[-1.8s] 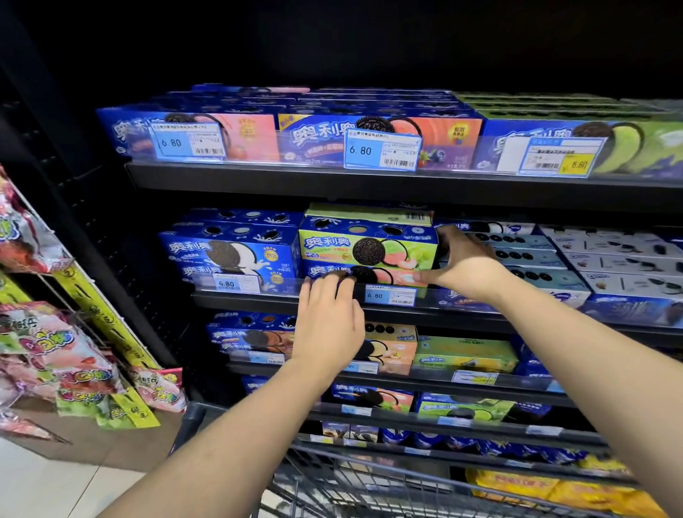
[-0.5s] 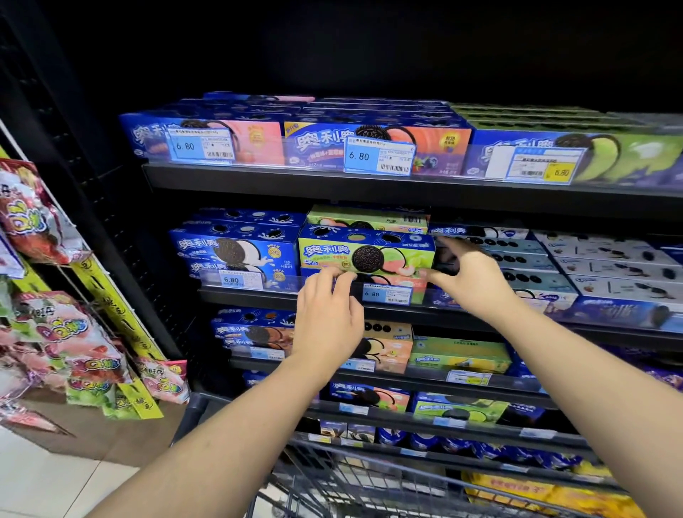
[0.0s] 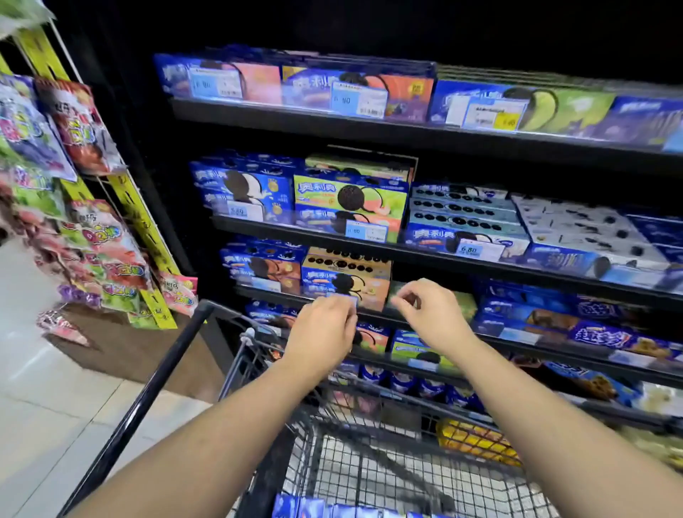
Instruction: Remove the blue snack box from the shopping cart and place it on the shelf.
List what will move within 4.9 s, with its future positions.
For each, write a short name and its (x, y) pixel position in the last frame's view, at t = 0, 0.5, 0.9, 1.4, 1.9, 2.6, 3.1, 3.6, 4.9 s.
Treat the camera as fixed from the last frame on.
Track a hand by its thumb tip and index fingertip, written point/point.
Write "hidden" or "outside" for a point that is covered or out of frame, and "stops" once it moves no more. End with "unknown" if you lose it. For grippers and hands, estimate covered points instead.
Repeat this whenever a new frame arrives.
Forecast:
blue and white Oreo boxes with teal sides: hidden outside outside outside outside (433, 415) (504, 298) (521, 210) (477, 204)
left hand: (353, 314)/(349, 318) (319, 464)/(319, 463) outside/(288, 511) (282, 516)/(291, 500) (293, 497)/(294, 486) (390, 352)/(382, 356) (451, 288)/(432, 264) (465, 226)/(433, 182) (441, 247)/(439, 202)
right hand: (393, 299)/(397, 306) (341, 474)/(349, 470) (300, 516)/(315, 496) (300, 499)/(312, 500) outside/(326, 514) (436, 412)/(418, 389) (540, 338)/(538, 286) (561, 235)/(559, 192) (524, 231)/(524, 224)

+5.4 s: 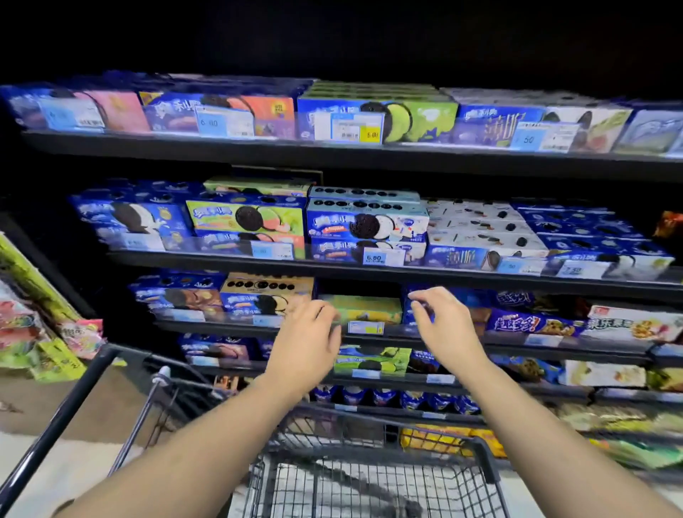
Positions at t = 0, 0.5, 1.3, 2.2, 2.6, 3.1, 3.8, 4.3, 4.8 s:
blue and white strawberry Oreo Thins boxes: outside outside outside outside outside (436, 474) (514, 322) (550, 251) (534, 221)
left hand: (337, 326)/(335, 321) (275, 481)/(276, 475) outside outside/(265, 502) (312, 482)/(312, 492) (387, 421)/(380, 422) (450, 306)/(435, 303) (484, 256)/(472, 239) (478, 230)/(456, 237)
right hand: (415, 304)/(409, 297) (316, 470)/(313, 465) outside outside outside (484, 506)/(465, 474) (558, 357)/(529, 321) (594, 296)/(579, 251) (565, 241)/(560, 198)

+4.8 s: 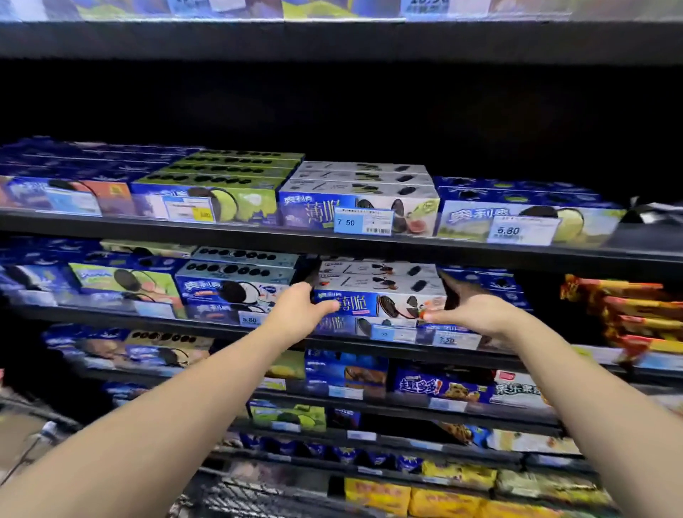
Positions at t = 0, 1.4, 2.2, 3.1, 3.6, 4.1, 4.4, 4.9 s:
blue and white strawberry Oreo Thins boxes: (379, 299) (354, 297) stops
left hand: (338, 302)/(314, 309) (319, 401)/(318, 403) outside outside outside outside outside (313, 491)/(316, 499)
right hand: (421, 317)/(433, 268) (382, 412)/(388, 406) outside outside outside outside outside outside

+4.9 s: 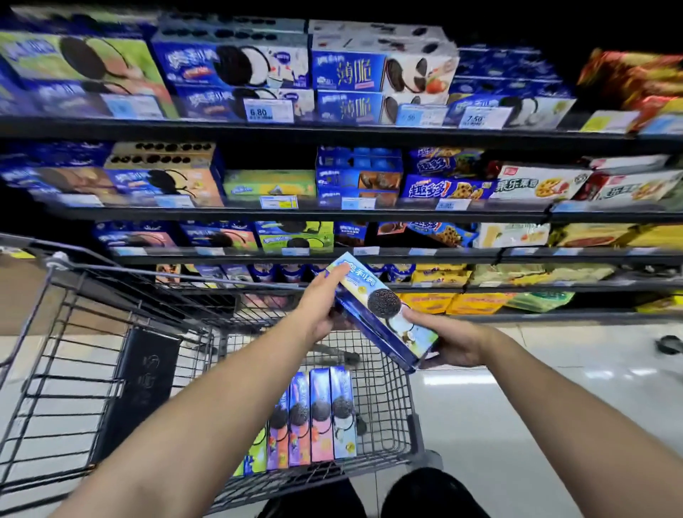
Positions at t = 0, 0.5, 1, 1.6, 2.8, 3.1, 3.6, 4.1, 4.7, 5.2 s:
pale blue and yellow Oreo boxes: (381, 311) (497, 265) (567, 210) (618, 129) (552, 72) (533, 64) (516, 50) stops
left hand: (349, 268)/(349, 278) (433, 246)/(431, 250) (504, 208)/(485, 207) (558, 135)/(535, 123) (525, 114)/(523, 97) (510, 89)/(498, 85) (509, 86)/(495, 85) (493, 160)/(491, 156) (383, 333)/(378, 329) (322, 413)/(324, 399)
right hand: (401, 315)/(393, 331) (540, 278)/(523, 265) (618, 222)/(593, 218) outside/(665, 112) (593, 90)/(601, 82) (576, 83)/(588, 74) (573, 72)/(564, 65) (554, 141)/(542, 139) (405, 326)/(400, 327) (340, 398)/(347, 386)

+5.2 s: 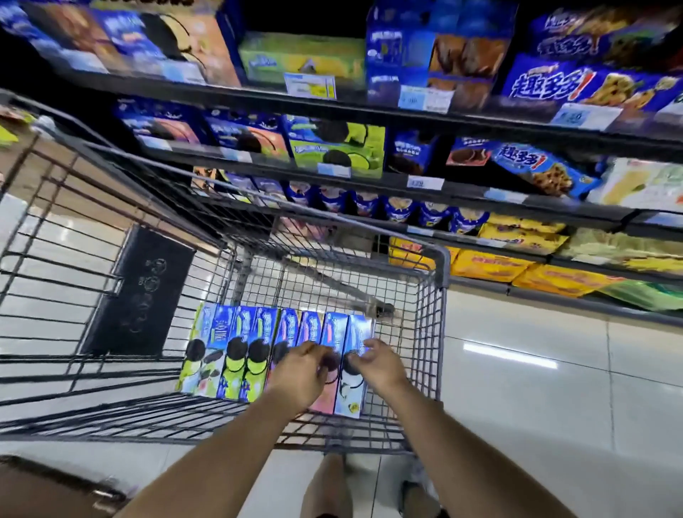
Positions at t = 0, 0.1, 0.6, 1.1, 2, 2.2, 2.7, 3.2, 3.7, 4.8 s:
blue and light blue Oreo boxes: (353, 365) (353, 365) (354, 365) (354, 364) (516, 239) (646, 187) outside outside outside outside
left hand: (325, 366)/(332, 350) (324, 366)/(330, 342) (323, 373)/(337, 337) (316, 369)/(336, 337) (480, 161)/(409, 186) (596, 97)/(476, 122) unknown
right hand: (349, 354)/(363, 341) (350, 351)/(367, 341) (347, 354)/(350, 346) (339, 364)/(354, 340) (659, 293)/(572, 294) outside/(680, 258) outside outside outside outside

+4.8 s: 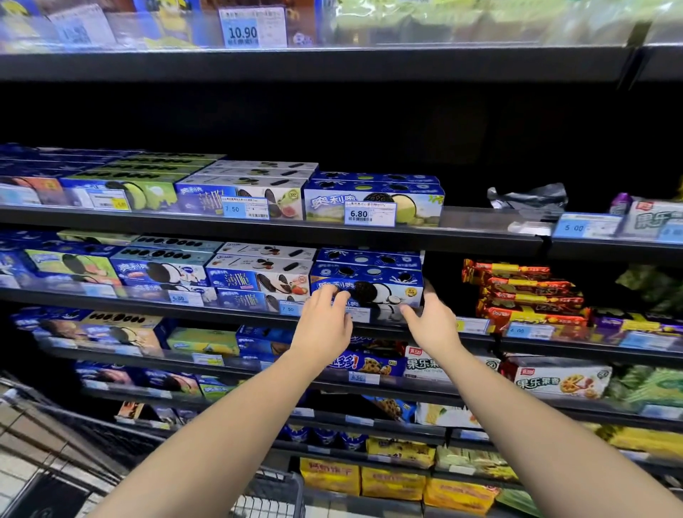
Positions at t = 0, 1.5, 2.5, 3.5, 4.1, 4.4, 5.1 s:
blue and light blue Oreo boxes: (366, 285) hidden hidden hidden (302, 297) (302, 297) hidden
blue and pink Oreo boxes: outside outside outside outside outside (16, 471) outside
left hand: (347, 313)/(345, 291) outside outside outside (97, 493)/(114, 472) (21, 415)/(30, 413) outside
right hand: (400, 304)/(413, 294) outside outside outside outside/(100, 515) outside/(35, 457) outside

